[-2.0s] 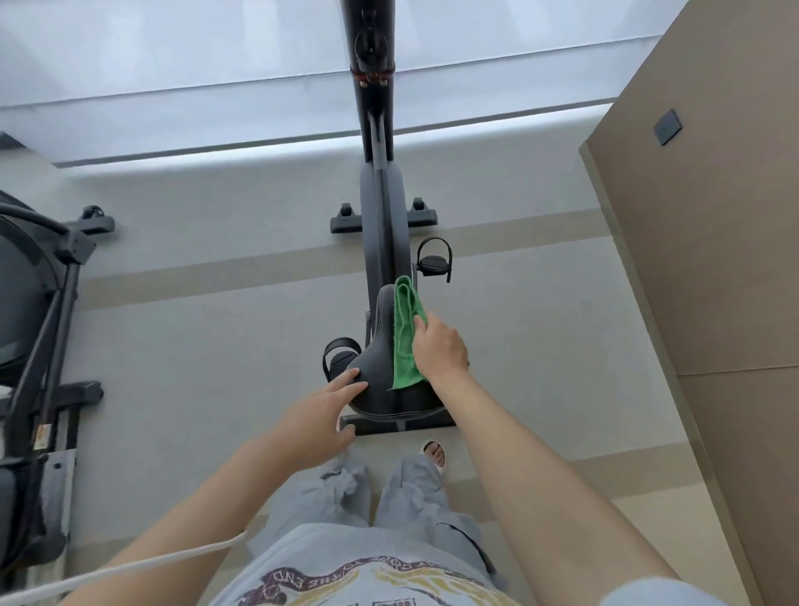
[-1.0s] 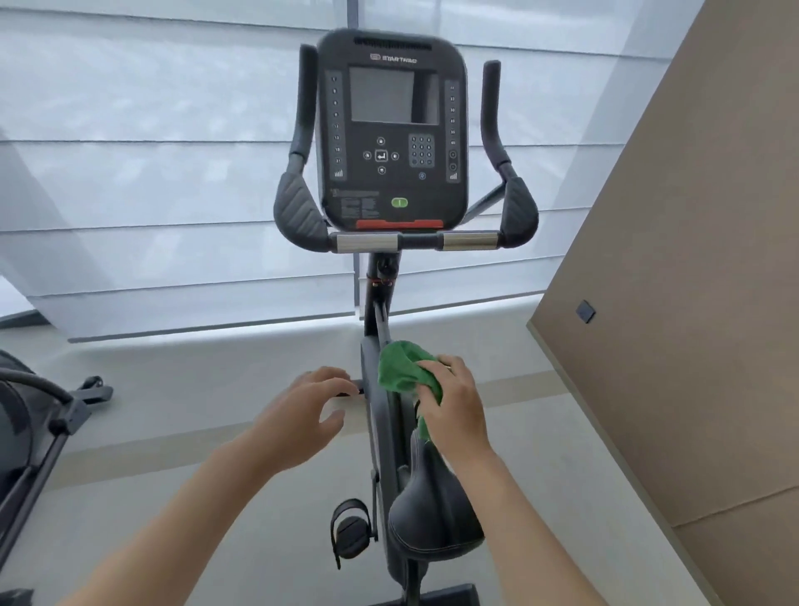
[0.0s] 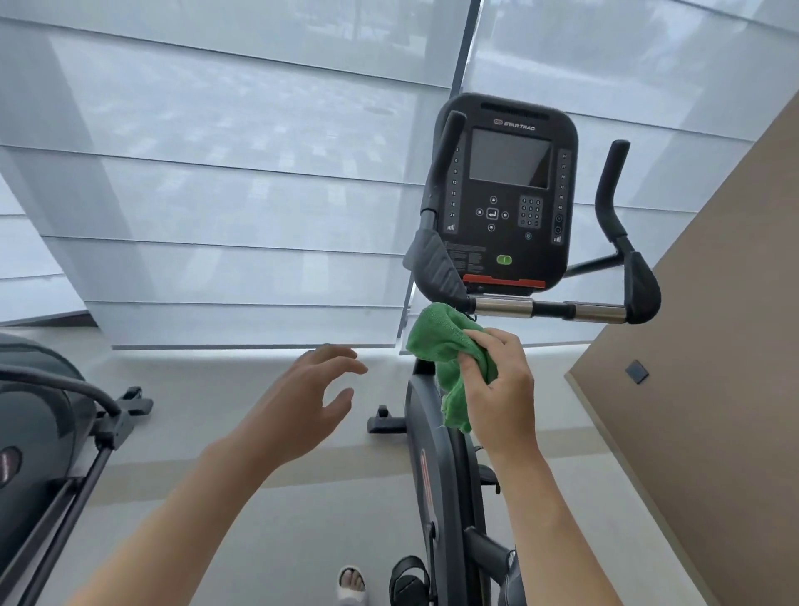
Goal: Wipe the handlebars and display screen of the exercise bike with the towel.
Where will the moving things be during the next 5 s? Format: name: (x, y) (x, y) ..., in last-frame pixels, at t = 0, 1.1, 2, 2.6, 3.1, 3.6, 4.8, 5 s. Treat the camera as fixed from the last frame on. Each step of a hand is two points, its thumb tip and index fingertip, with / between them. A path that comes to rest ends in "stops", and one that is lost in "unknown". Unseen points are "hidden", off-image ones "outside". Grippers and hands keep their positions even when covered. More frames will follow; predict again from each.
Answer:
green towel: (447, 346) (455, 209) (424, 232) (425, 243) (416, 232) (421, 311) (426, 269) (429, 248)
left hand: (348, 391)/(366, 372) (400, 239)/(415, 231) (400, 239)/(410, 232) (394, 239)/(408, 229) (380, 224)/(395, 216) (416, 242)/(426, 233) (409, 244)/(416, 242) (394, 222)/(404, 220)
right hand: (466, 355)/(467, 332) (463, 213)/(466, 200) (424, 236)/(432, 225) (425, 260)/(419, 243) (422, 237)/(415, 223) (431, 329)/(425, 299) (424, 272)/(436, 267) (426, 248)/(437, 248)

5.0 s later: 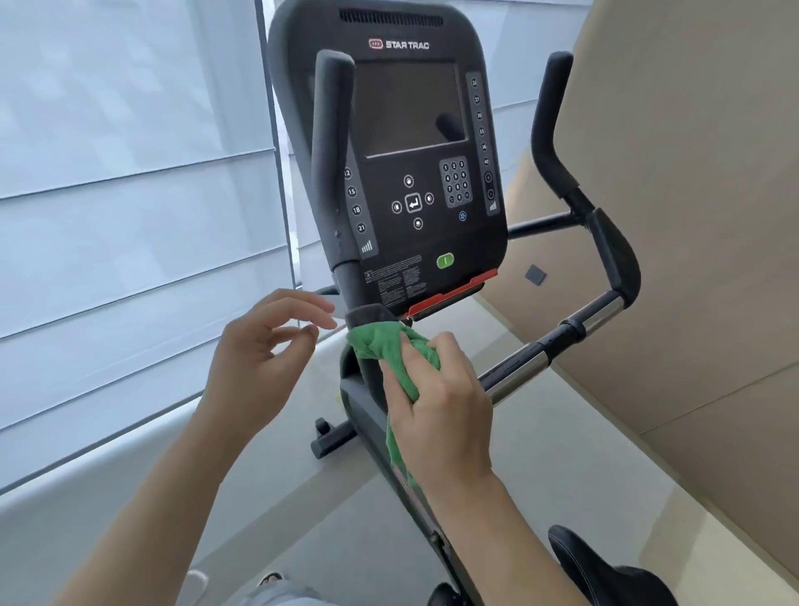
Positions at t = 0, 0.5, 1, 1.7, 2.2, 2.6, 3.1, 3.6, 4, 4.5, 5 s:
green towel: (390, 350) (383, 198) (336, 41) (327, 101) (341, 135) (307, 112) (305, 114) (324, 232) (309, 130) (330, 278) (315, 229)
left hand: (309, 333)/(333, 331) (255, 235)/(274, 232) (254, 186)/(267, 179) (320, 212)/(307, 204) (321, 214)/(309, 211) (319, 215)/(311, 215) (255, 230)/(270, 216) (251, 206)/(266, 199) (252, 206)/(267, 198) (250, 216)/(263, 213) (252, 209)/(264, 205)
right hand: (389, 360)/(400, 340) (376, 201)/(396, 174) (330, 47)/(346, 13) (284, 65)/(303, 75) (293, 93)/(307, 87) (301, 55)/(309, 50) (312, 134)/(305, 100) (339, 231)/(327, 219) (321, 145)/(312, 109) (336, 305)/(318, 293) (317, 251)/(306, 227)

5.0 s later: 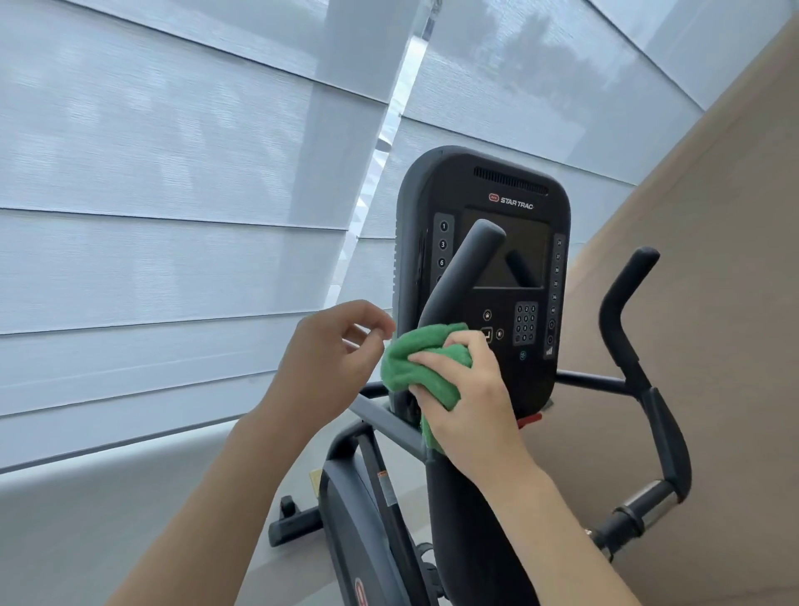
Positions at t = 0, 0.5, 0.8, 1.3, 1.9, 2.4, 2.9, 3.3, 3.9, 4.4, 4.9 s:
green towel: (419, 362) (506, 330) (481, 299) (472, 418) (453, 357) (484, 294) (479, 393) (459, 349) (447, 335) (461, 450) (487, 538)
left hand: (374, 333)/(391, 337) (484, 257)/(505, 209) (471, 274)/(508, 232) (470, 266)/(502, 233) (474, 270)/(509, 234) (463, 262)/(511, 237) (477, 271)/(513, 240) (471, 269)/(505, 230) (477, 270)/(513, 236) (455, 318)/(492, 250) (451, 465)/(469, 469)
right hand: (414, 384)/(412, 358) (515, 329)/(523, 295) (482, 291)/(511, 245) (480, 384)/(466, 351) (461, 382)/(443, 346) (506, 288)/(499, 260) (485, 374)/(482, 360) (466, 361)/(467, 348) (443, 346)/(452, 333) (460, 456)/(456, 432) (455, 600)/(459, 533)

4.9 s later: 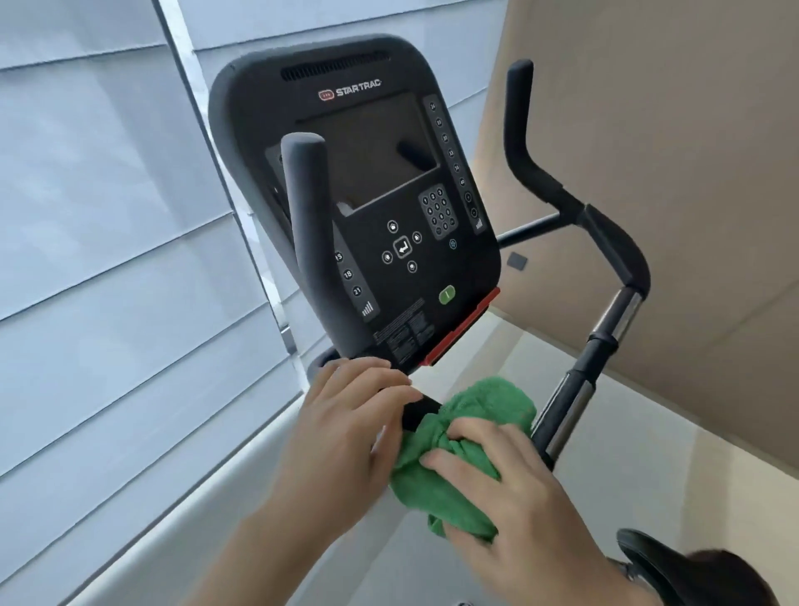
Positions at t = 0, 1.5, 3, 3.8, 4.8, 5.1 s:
green towel: (456, 450) (591, 364) (586, 356) (578, 404) (565, 406) (571, 374)
left hand: (394, 406)/(413, 398) (529, 434)/(536, 411) (544, 414)/(541, 422) (548, 414)/(542, 414) (549, 410)/(546, 410) (583, 441)/(550, 414)
right hand: (449, 518)/(425, 463) (565, 380)/(562, 381) (586, 351)/(572, 339) (542, 447)/(536, 427) (533, 434)/(523, 419) (581, 366)/(572, 364)

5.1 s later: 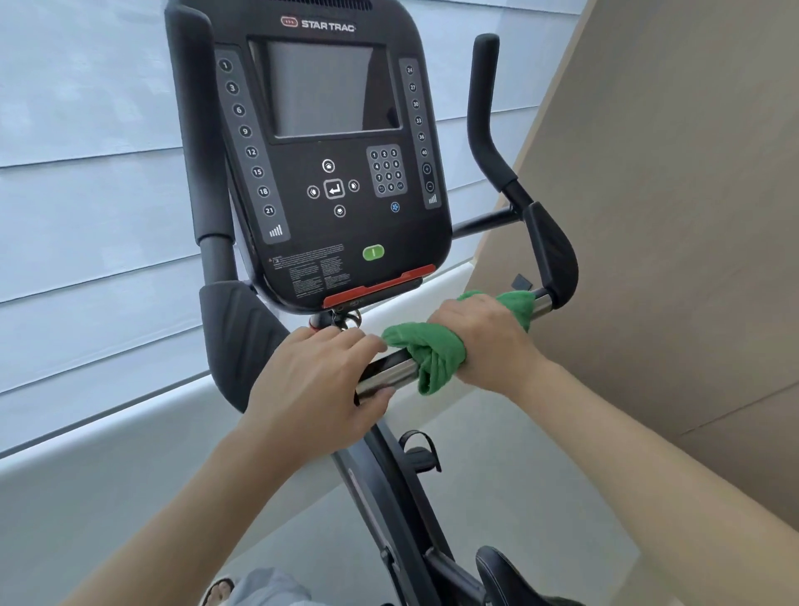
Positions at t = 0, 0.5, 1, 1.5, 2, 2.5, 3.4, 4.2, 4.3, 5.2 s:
green towel: (439, 344) (445, 340) (501, 316) (502, 315) (402, 366) (457, 341) (354, 383) (198, 323) (209, 350) (244, 320)
left hand: (392, 386)/(381, 359) (400, 386)/(371, 375) (419, 372)/(395, 363) (421, 373)/(393, 369) (367, 336)/(370, 346) (323, 368)/(330, 372) (294, 371)/(304, 366) (137, 422)/(173, 404) (104, 405)/(137, 397) (118, 295)/(135, 311)
right hand: (451, 339)/(443, 334) (443, 332)/(444, 333) (516, 315)/(509, 306) (510, 324)/(507, 313) (352, 379)/(347, 361) (461, 329)/(465, 323) (351, 381)/(357, 375) (242, 356)/(227, 279) (194, 424)/(215, 298) (179, 345)/(279, 312)

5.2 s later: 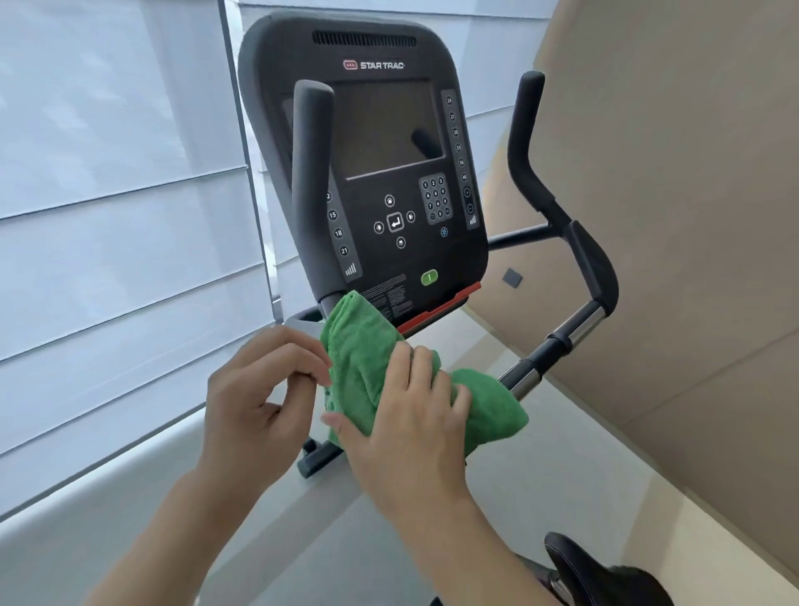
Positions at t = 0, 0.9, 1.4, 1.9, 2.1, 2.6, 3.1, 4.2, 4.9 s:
green towel: (381, 371) (376, 361) (336, 320) (406, 422) (428, 461) outside outside outside outside
left hand: (293, 369)/(320, 384) (243, 406)/(270, 418) (243, 413)/(273, 424) (286, 453)/(308, 470) (304, 491)/(326, 511) outside outside outside outside
right hand: (331, 403)/(405, 358) (334, 393)/(380, 360) (310, 318)/(354, 317) (425, 471)/(388, 409) (448, 513)/(408, 460) outside outside outside outside

